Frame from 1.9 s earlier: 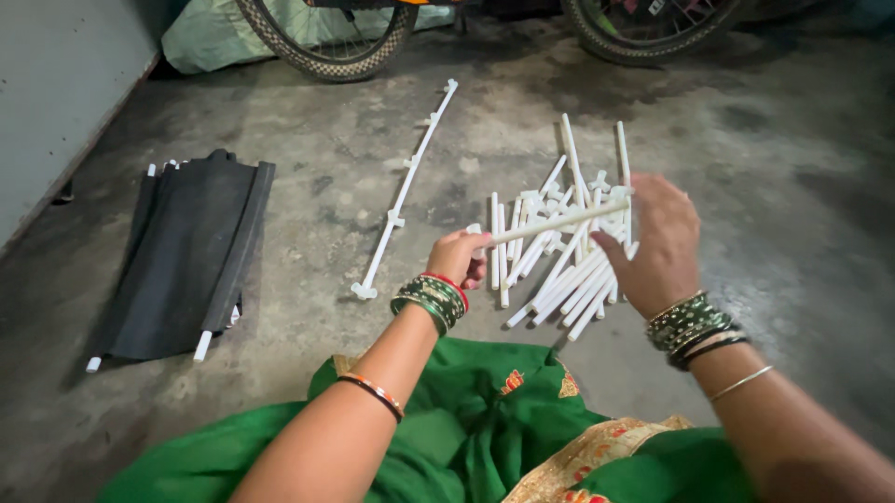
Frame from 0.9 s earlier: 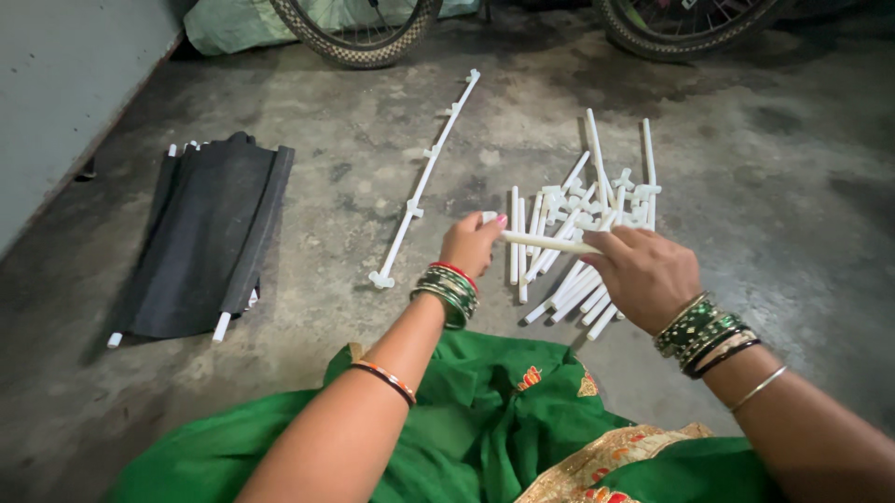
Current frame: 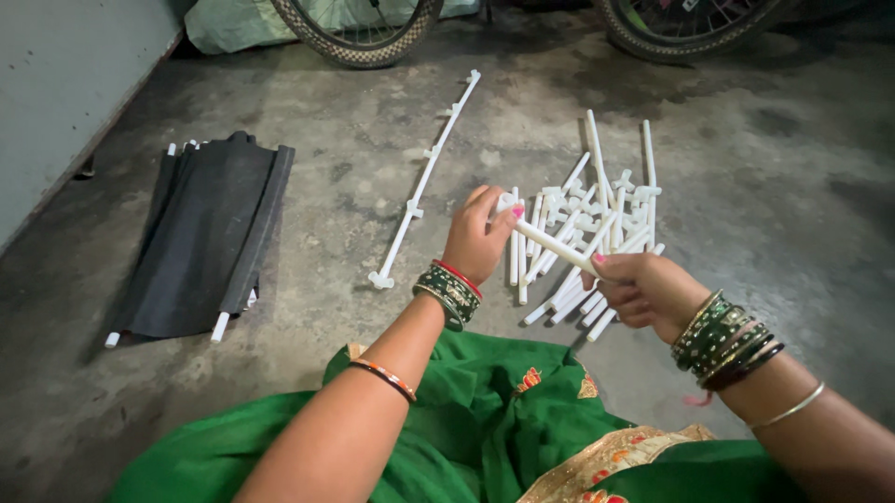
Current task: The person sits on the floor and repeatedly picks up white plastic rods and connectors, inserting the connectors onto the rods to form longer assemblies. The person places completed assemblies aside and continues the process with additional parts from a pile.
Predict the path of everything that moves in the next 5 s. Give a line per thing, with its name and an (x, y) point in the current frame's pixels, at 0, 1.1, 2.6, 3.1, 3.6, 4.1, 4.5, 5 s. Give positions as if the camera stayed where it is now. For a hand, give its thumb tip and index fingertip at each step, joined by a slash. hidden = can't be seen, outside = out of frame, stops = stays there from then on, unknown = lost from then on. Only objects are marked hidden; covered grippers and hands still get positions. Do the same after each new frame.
white plastic rod with end connector: (557, 246) (556, 250) (628, 172) (646, 167) (622, 193) (593, 202) (579, 219) (609, 251)
left hand: (515, 212)/(508, 208) (520, 219)/(510, 217) (622, 124)/(594, 118) (640, 119)/(602, 110) (624, 162)/(603, 153) (591, 174)/(578, 168) (567, 190)/(554, 186) (611, 223)/(602, 203)
right hand: (596, 252)/(593, 275) (587, 266)/(593, 271) (657, 187)/(626, 212) (656, 196)/(666, 180) (616, 216)/(618, 199) (595, 218)/(588, 220) (592, 224)/(585, 222) (621, 261)/(609, 284)

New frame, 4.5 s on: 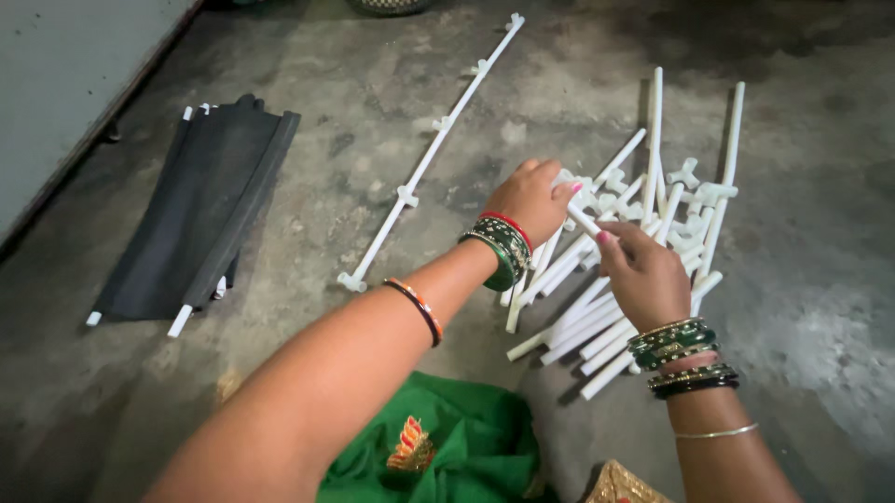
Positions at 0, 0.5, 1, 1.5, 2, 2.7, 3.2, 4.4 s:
white plastic rod with end connector: (587, 224) (620, 275) (590, 279) (568, 295) (568, 271) (550, 242) (597, 239) (617, 239)
white plastic connector: hidden hidden hidden hidden (735, 361) (619, 334) stops
left hand: (574, 183)/(559, 176) (606, 251)/(601, 217) (554, 221)/(536, 205) (539, 242)/(524, 222) (516, 225)/(502, 214) (491, 216)/(475, 220) (558, 207)/(547, 189) (596, 243)/(612, 208)
right hand: (601, 235)/(598, 228) (632, 292)/(615, 319) outside/(673, 473) (652, 455)/(655, 426) (727, 260)/(706, 269) (664, 231)/(650, 232) (641, 248)/(643, 263) (626, 247)/(637, 269)

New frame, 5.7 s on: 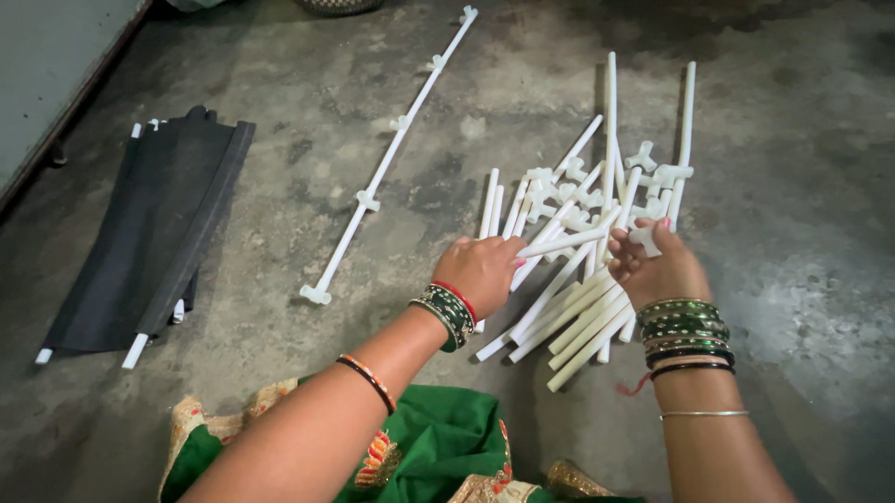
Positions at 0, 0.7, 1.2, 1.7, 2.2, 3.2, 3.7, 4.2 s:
white plastic rod with end connector: (548, 246) (563, 247) (557, 242) (540, 246) (532, 253) outside hidden (590, 46)
white plastic connector: (645, 239) (651, 231) (648, 221) (630, 239) (635, 270) hidden hidden hidden
right hand: (661, 221)/(639, 222) (650, 220)/(620, 214) (626, 228)/(615, 214) (599, 250)/(611, 223) (611, 242)/(606, 231) unknown

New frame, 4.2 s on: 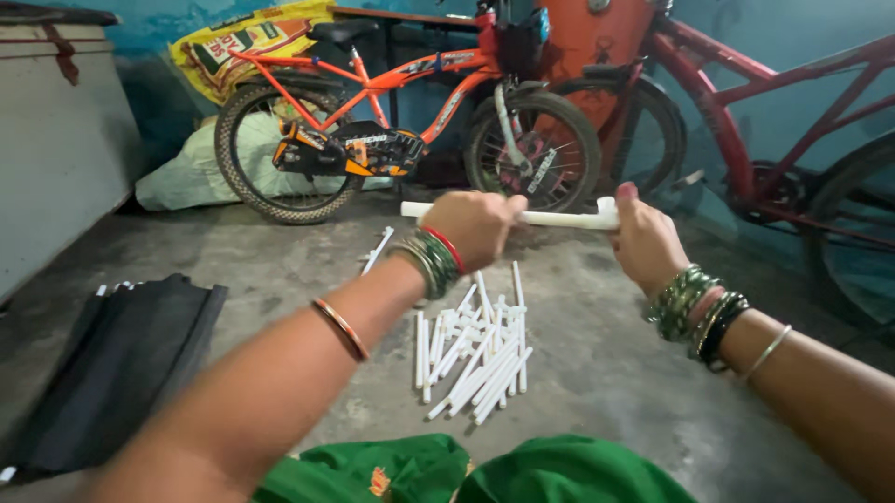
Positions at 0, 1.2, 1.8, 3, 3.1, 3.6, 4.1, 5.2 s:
white plastic rod with end connector: (510, 217) (432, 275) (434, 274) (438, 306) (430, 295) (443, 302) (435, 302) (440, 311)
white plastic connector: (607, 215) (488, 249) (487, 246) (500, 285) (491, 272) hidden hidden (491, 289)
left hand: (511, 222)/(515, 214) (435, 274)/(427, 277) (440, 276)/(430, 282) (443, 298)/(435, 299) (440, 296)/(429, 299) (459, 291)/(458, 306) (448, 298)/(443, 309) (454, 310)/(442, 315)
right hand: (610, 204)/(612, 211) (492, 225)/(489, 239) (483, 220)/(488, 227) (486, 261)/(500, 292) (480, 252)/(487, 280) (465, 280)/(467, 270) (457, 279)/(465, 272) (486, 274)/(491, 273)

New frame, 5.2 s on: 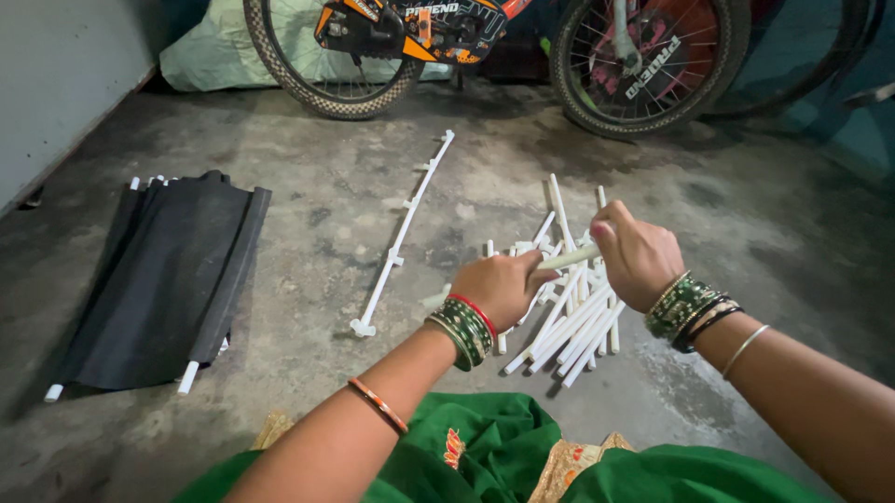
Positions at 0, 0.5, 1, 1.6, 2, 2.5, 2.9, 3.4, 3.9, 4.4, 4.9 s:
white plastic rod with end connector: (529, 268) (530, 275) (513, 277) (512, 279) (517, 281) (510, 269) (509, 268) (514, 260) (501, 258) (504, 277) (525, 272)
white plastic connector: (598, 249) (592, 260) (587, 269) (590, 275) (589, 264) (587, 258) (584, 255) (589, 240) (573, 241) (575, 275) (591, 244)
left hand: (553, 274)/(531, 273) (550, 278)/(531, 280) (547, 280)/(525, 277) (543, 284)/(526, 280) (545, 285)/(526, 281) (541, 272)/(521, 268) (543, 271)/(520, 268) (539, 261)/(521, 258) (532, 260)/(510, 259) (536, 282)/(513, 277) (542, 273)/(526, 279)
right hand: (598, 229)/(600, 226) (585, 241)/(588, 235) (572, 243)/(588, 283) (581, 266)/(590, 268) (585, 251)/(590, 247) (586, 217)/(584, 255) (588, 237)/(588, 263) (573, 225)/(579, 230) (570, 227)/(572, 245) (565, 250)/(580, 280) (591, 232)/(583, 230)

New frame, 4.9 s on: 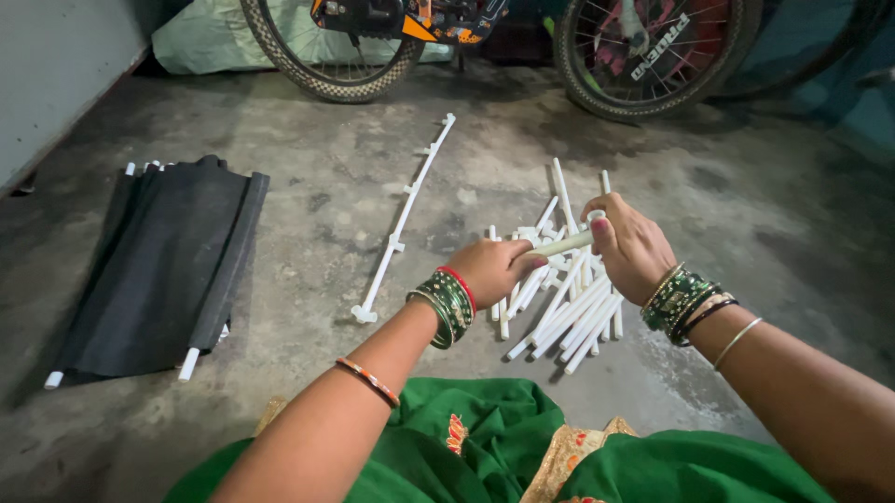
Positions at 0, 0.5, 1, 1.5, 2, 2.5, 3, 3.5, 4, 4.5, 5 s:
white plastic rod with end connector: (529, 254) (513, 262) (542, 254) (536, 248) (547, 253) (547, 251) (550, 259) (564, 269) (526, 364) (525, 392) (526, 330)
white plastic connector: (596, 225) (587, 257) (612, 249) (620, 252) (620, 253) (613, 271) (617, 269) (630, 282) (558, 369) (564, 380) (575, 319)
left hand: (545, 256)/(529, 262) (545, 267)/(521, 264) (527, 258)/(508, 252) (480, 260)/(482, 232) (487, 237)/(490, 241) (496, 223)/(484, 219) (495, 235)/(500, 240) (507, 241)/(510, 244) (488, 246)/(495, 262) (494, 410)/(498, 398) (486, 340)/(488, 335)
right hand: (596, 212)/(588, 210) (590, 227)/(588, 265) (617, 220)/(607, 231) (632, 222)/(613, 236) (629, 221)/(612, 227) (622, 238)/(610, 249) (625, 244)/(613, 246) (630, 256)/(625, 256) (571, 247)/(559, 244) (566, 313)/(562, 310) (574, 318)/(569, 310)

